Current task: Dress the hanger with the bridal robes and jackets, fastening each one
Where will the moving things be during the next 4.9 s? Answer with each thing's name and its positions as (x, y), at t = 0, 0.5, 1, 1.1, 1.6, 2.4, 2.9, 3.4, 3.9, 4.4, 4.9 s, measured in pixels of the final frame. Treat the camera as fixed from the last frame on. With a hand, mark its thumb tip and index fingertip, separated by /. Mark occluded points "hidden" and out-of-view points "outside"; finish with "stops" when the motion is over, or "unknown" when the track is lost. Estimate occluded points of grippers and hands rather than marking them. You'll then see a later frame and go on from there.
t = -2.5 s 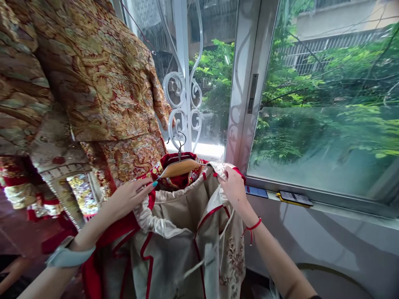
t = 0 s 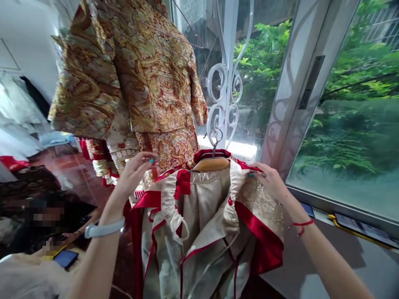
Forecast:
cream embroidered bridal skirt with red trim: (203, 228) (203, 236) (202, 242) (196, 244) (184, 252) (204, 248) (211, 244) (213, 253) (210, 249) (204, 246) (212, 240)
right hand: (254, 173)/(247, 168) (214, 162)/(220, 164) (209, 164)/(212, 165) (207, 166)/(215, 169) (194, 164)/(199, 166) (211, 171)/(213, 155) (233, 230)/(235, 218) (274, 248)/(267, 243) (264, 278)/(256, 266) (240, 298)/(231, 285) (210, 285)/(207, 272)

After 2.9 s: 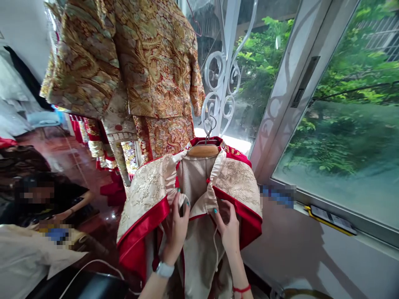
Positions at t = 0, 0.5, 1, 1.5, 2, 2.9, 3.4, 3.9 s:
left hand: (185, 204)/(181, 192) (158, 223)/(164, 223) (178, 214)/(192, 198) (155, 243)/(159, 251) (173, 276)/(181, 263) (186, 280)/(197, 269) (187, 270)/(196, 265) (187, 257)/(186, 246)
right hand: (217, 210)/(220, 201) (251, 225)/(245, 221) (239, 247)/(234, 240) (217, 263)/(211, 254) (193, 257)/(192, 246) (197, 271)/(196, 268) (205, 258)/(201, 260) (197, 241)/(191, 248)

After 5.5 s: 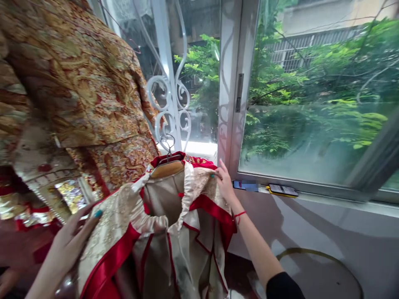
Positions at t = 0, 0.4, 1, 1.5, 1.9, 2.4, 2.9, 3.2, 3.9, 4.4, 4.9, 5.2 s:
cream embroidered bridal skirt with red trim: (168, 237) (170, 243) (167, 248) (171, 241) (170, 240) (181, 237) (165, 254) (147, 264) (179, 244) (180, 237) (183, 235) (182, 232)
left hand: (97, 212)/(97, 205) (95, 209)/(90, 214) (73, 216)/(75, 208) (129, 192)/(132, 184) (123, 168)/(125, 157) (124, 203)/(119, 190) (93, 235)/(101, 230) (66, 224)/(78, 227) (163, 233)/(170, 214) (171, 189)/(179, 185) (170, 201)/(174, 187) (177, 187)/(183, 178)
right hand: (214, 175)/(211, 175) (214, 158)/(216, 160) (212, 178)/(211, 168) (215, 177)/(205, 166) (206, 160)/(200, 154) (217, 174)/(210, 163) (149, 211)/(152, 212) (127, 191)/(141, 192) (215, 198)/(218, 181) (220, 156)/(215, 149) (215, 162)/(211, 158) (223, 165)/(219, 162)

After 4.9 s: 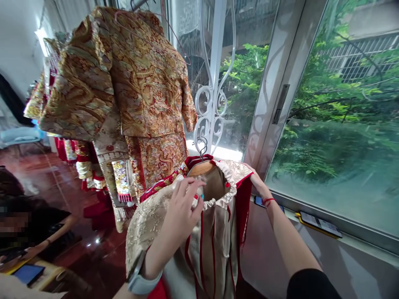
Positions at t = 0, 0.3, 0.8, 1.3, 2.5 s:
cream embroidered bridal skirt with red trim: (201, 233) (201, 229) (199, 227) (196, 232) (191, 227)
left hand: (198, 197)/(203, 185) (203, 186)/(211, 179) (210, 176)/(215, 173) (189, 169)/(187, 162) (178, 178)/(179, 168)
right hand: (242, 171)/(238, 166) (250, 176)/(246, 171) (249, 200)/(246, 186) (219, 169)/(220, 151) (214, 170)/(213, 154)

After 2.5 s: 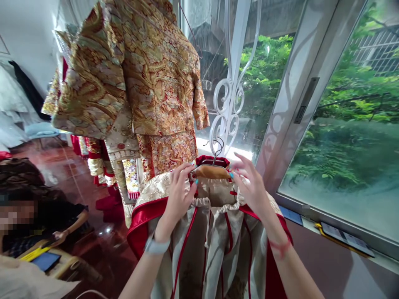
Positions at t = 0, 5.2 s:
cream embroidered bridal skirt with red trim: (209, 241) (210, 253)
left hand: (193, 182)/(194, 171) (181, 288)/(185, 283)
right hand: (235, 175)/(234, 157) (257, 197)/(259, 182)

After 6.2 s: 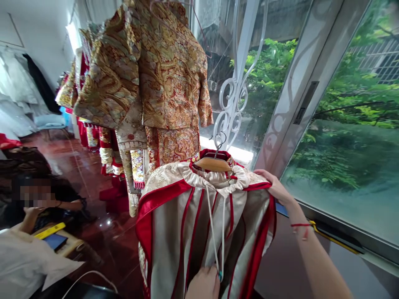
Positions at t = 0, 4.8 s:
cream embroidered bridal skirt with red trim: (206, 228) (208, 215)
right hand: (256, 181)/(252, 172) (200, 234)/(188, 232)

